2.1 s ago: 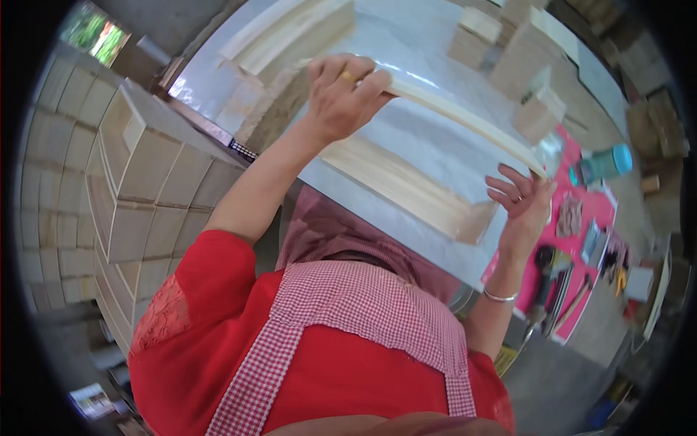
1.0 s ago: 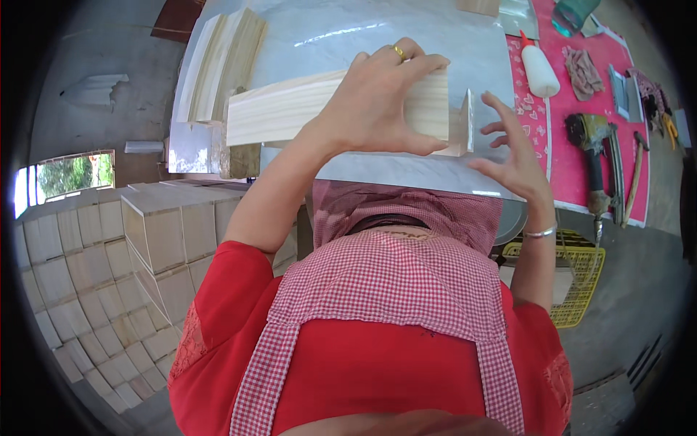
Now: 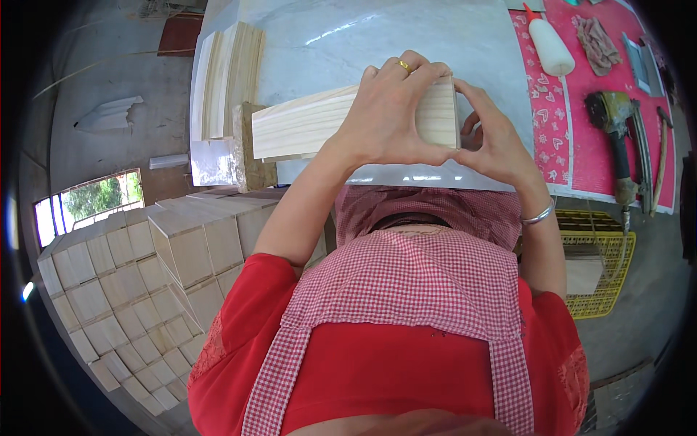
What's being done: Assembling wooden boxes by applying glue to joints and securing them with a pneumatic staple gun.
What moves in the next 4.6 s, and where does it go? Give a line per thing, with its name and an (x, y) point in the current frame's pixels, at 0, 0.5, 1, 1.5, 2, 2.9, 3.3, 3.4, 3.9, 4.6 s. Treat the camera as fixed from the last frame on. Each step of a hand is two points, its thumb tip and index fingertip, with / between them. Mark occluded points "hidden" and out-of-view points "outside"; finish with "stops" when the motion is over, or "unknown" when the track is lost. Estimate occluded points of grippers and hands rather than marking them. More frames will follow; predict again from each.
long pale wooden side plank: (348, 122) (350, 122) (350, 117) (349, 116) (357, 103) (354, 104) (361, 99) (362, 98) (361, 100) (354, 108)
pneumatic staple gun: (617, 129) (617, 129) (617, 129) (617, 129) (622, 110) (566, 120) (559, 116) (561, 104) (538, 43) (606, 71)
left hand: (442, 150)/(444, 75) (441, 150)/(442, 76) (440, 143)/(442, 71) (445, 137)/(443, 68) (458, 133)/(455, 63) (456, 142)/(443, 72) (467, 136)/(452, 66) (465, 133)/(450, 64) (466, 137)/(447, 68) (408, 172)/(398, 148)
right hand: (450, 154)/(455, 84) (452, 153)/(456, 82) (456, 155)/(460, 132) (504, 148)/(516, 115) (618, 132)/(633, 121) (555, 169)/(560, 122) (548, 159)/(557, 115) (546, 151)/(554, 106) (536, 89)/(537, 50) (596, 111)/(602, 72)

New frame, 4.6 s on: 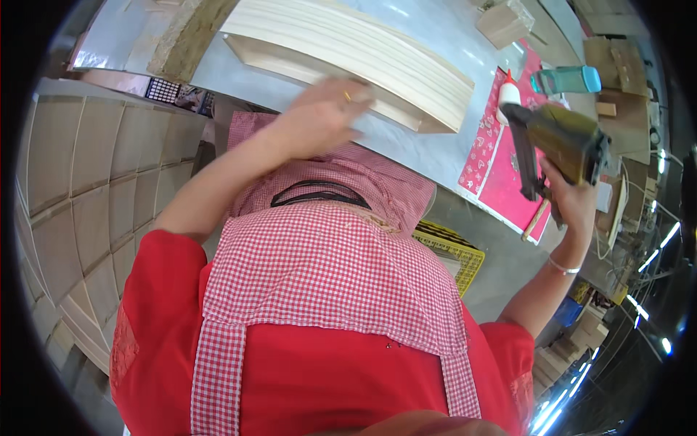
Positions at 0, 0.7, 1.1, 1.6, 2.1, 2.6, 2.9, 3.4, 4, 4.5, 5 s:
long pale wooden side plank: (357, 46) (440, 87) (417, 81) (422, 90) (418, 97) (422, 98) (422, 99) (426, 102) (434, 104) (441, 103) (444, 107)
wooden box frame: (343, 76) (422, 111) (400, 106) (405, 114) (401, 118) (404, 118) (404, 119) (408, 121) (415, 123) (420, 122) (423, 125)
pneumatic staple gun: (558, 147) (573, 176) (574, 160) (511, 77) (493, 65) (498, 73) (490, 71) (488, 67) (478, 61) (454, 10) (433, 2)
left hand: (367, 131)/(375, 105) (433, 148)/(439, 120) (340, 109)/(347, 45) (361, 107)/(383, 32) (364, 81)/(390, 44) (381, 44)/(370, 54) (383, 44)/(370, 50) (365, 88)/(383, 39) (366, 111)/(388, 37) stops
right hand: (543, 163)/(555, 146) (560, 194)/(568, 191) (565, 180)/(576, 171) (523, 124)/(534, 73) (508, 124)/(512, 80) (525, 130)/(526, 89) (521, 132)/(517, 92) (516, 130)/(520, 100) (507, 122)/(503, 81) (485, 70)/(498, 32) (477, 65)/(483, 32)

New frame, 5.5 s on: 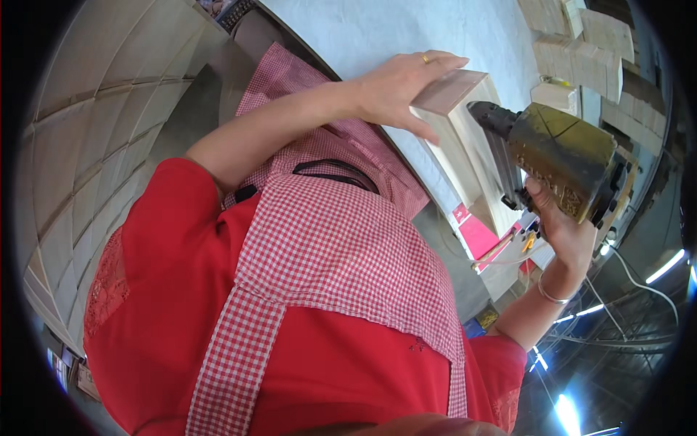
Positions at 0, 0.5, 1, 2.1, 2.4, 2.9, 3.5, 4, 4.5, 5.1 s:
long pale wooden side plank: (501, 136) (494, 101) (495, 96) (470, 92) (484, 98) stops
wooden box frame: (474, 158) (473, 159) (474, 159) (439, 103) (455, 114) stops
pneumatic staple gun: (555, 160) (542, 163) (540, 161) (500, 208) (498, 223) stops
white glue bottle with red nozzle: hidden hidden hidden (512, 154) (515, 154) (543, 174) (496, 118) (486, 105) (467, 118) (469, 113)
left hand: (432, 127)/(466, 67) (435, 95)/(459, 68) (438, 96)/(458, 67) (406, 24)/(387, 14) (416, 109)/(440, 90) (419, 138)/(447, 130) (410, 139)/(436, 133) (413, 140)/(438, 137) (409, 144)/(439, 142) (412, 147)/(438, 145)
right hand: (530, 183)/(549, 160) (514, 192)/(532, 168) (518, 190)/(535, 162) (497, 207)/(508, 208) (512, 160)/(527, 169) (535, 172)/(542, 178) (513, 137)/(515, 124) (505, 121)/(513, 112) (481, 129)/(508, 116) (468, 120)/(506, 110)

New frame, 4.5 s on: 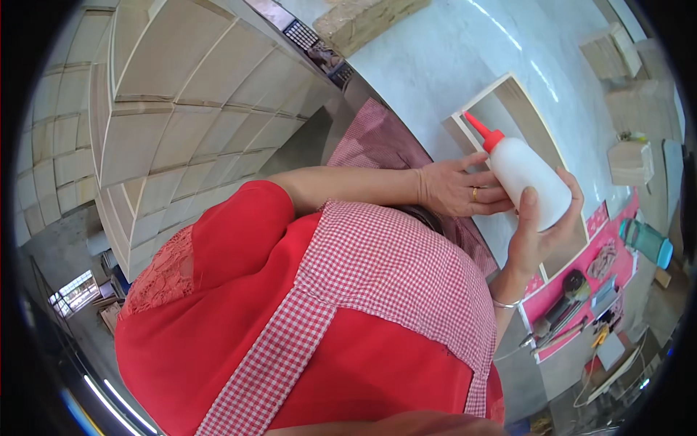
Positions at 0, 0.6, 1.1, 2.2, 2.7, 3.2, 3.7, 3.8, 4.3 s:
white glue bottle with red nozzle: (525, 178) (524, 172) (551, 144) (584, 232) (586, 280) (582, 299) (555, 326) (551, 329) (523, 205)
left hand: (480, 206)/(507, 205) (482, 208)/(505, 209) (487, 206)/(510, 206) (481, 201)/(504, 199) (475, 196)/(501, 191) (475, 194)/(502, 187) (478, 194)/(507, 186) (477, 192)/(508, 186) (473, 216)/(498, 209)
right hand: (533, 186)/(565, 173) (519, 177)/(559, 165) (548, 145)/(580, 142) (583, 231)/(606, 238) (585, 280)/(601, 290) (584, 298)/(596, 307) (556, 326)/(571, 333) (553, 329)/(568, 335) (526, 214)/(555, 209)

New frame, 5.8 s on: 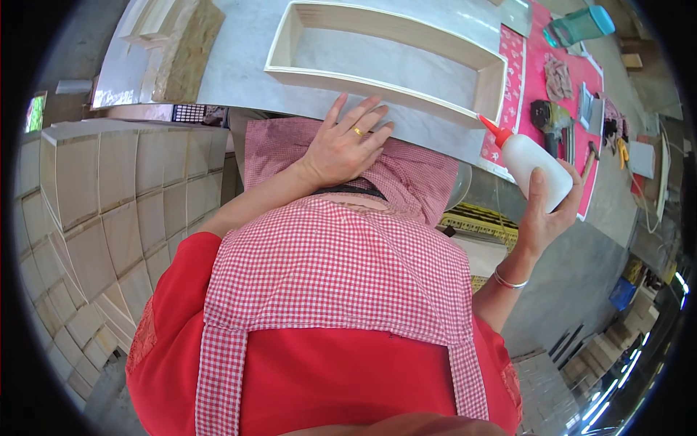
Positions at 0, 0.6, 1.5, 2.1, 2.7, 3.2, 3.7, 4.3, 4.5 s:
white glue bottle with red nozzle: (534, 169) (548, 128) (523, 58) stops
thin plywood panel: (479, 257) (479, 257) (459, 255) (480, 277) (373, 48) (363, 46) (382, 56) (393, 59) (392, 58)
left hand: (377, 149)/(389, 129) (373, 149)/(384, 129) (342, 137)/(358, 124) (348, 140)/(364, 124) (265, 87)/(251, 68) (277, 77)/(270, 62) (270, 77)/(264, 68) (266, 76)/(260, 67) (265, 78)/(258, 68)
right hand: (538, 167)/(560, 162) (546, 131)/(565, 135) (471, 251)/(473, 270) (475, 260)/(477, 282) (480, 130)/(478, 36) (465, 99)/(438, 21) (448, 98)/(429, 34) (496, 137)/(500, 134) (495, 136)/(500, 132)

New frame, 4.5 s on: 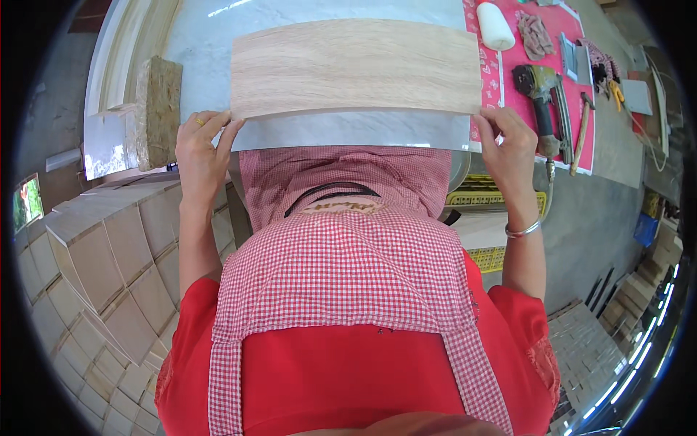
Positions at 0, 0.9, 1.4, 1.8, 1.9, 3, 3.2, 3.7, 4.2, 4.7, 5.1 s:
wooden box frame: (355, 97) (355, 97) (355, 97) (355, 97) (355, 97) (371, 85) (370, 86) (347, 89) (321, 83) (331, 70) (308, 55)
pneumatic staple gun: (542, 98) (539, 94) (551, 138) (538, 141) (538, 140) (459, 122) (451, 124) (439, 129) (306, 138) (296, 132) (425, 107)
thin plywood panel: (356, 65) (355, 68) (345, 64) (343, 66) (343, 68) (344, 69) (339, 72) (308, 83) (269, 90) (281, 69) (272, 53)
left hand: (237, 123)/(228, 115) (434, 100)/(429, 46) (433, 102)/(433, 55) (434, 104)/(433, 55) (429, 94)/(427, 47) (291, 113)/(273, 66) (287, 115)/(271, 68) (266, 115)/(249, 76) (268, 129)/(252, 88) (272, 132)/(249, 78) (339, 180)/(318, 140)
right hand: (480, 119)/(484, 114) (533, 111)/(552, 99) (542, 158)/(547, 154) (528, 170)/(536, 164) (528, 171)/(535, 165) (467, 158)/(483, 153) (458, 158)/(477, 154) (443, 165)/(461, 147) (344, 173)/(361, 141) (341, 171)/(352, 132) (443, 150)/(460, 111)

